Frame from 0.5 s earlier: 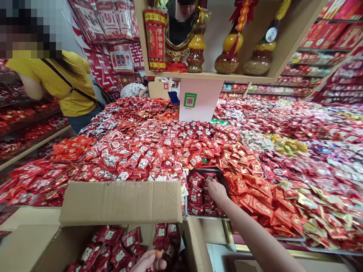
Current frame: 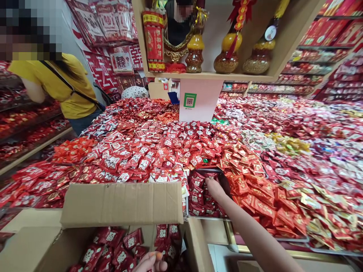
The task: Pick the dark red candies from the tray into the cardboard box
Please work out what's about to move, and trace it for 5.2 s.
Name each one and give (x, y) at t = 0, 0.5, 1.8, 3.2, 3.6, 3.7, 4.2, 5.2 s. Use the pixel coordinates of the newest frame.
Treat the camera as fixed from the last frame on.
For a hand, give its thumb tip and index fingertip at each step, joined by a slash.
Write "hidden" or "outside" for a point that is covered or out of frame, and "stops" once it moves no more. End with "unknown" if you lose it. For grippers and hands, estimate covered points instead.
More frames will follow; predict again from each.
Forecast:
dark red candy packet: hidden hidden (187, 251) (212, 183) (210, 182) (210, 185) hidden hidden
right hand: (203, 184)/(204, 182) (187, 250)/(184, 228) (188, 253)/(185, 242) (215, 178)/(214, 181) (212, 181)/(213, 182) (212, 184)/(213, 182) (212, 187)/(212, 183) (185, 246)/(178, 244)

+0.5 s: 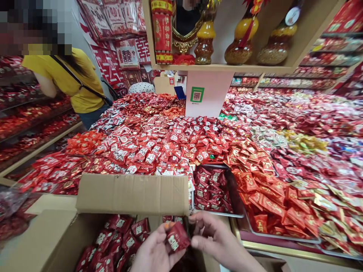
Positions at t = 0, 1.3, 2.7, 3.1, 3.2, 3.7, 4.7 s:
dark red candy packet: hidden (191, 243) (217, 179) (215, 178) (215, 181) hidden hidden
left hand: (169, 236)/(172, 227) (183, 250)/(178, 215) unknown
right hand: (192, 241)/(189, 221) (193, 245)/(190, 234) (220, 175)/(218, 177) (217, 178)/(217, 178) (217, 180)/(217, 178) (216, 183)/(217, 179) (190, 238)/(183, 236)

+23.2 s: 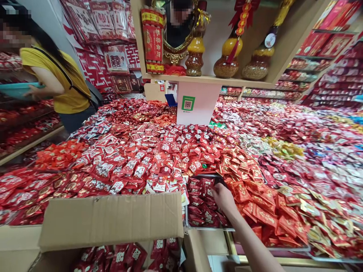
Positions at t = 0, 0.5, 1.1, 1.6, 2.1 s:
right hand: (212, 190)/(212, 192) (216, 204)/(216, 201) (214, 205)/(212, 207) (215, 240)/(213, 236) outside/(188, 269)

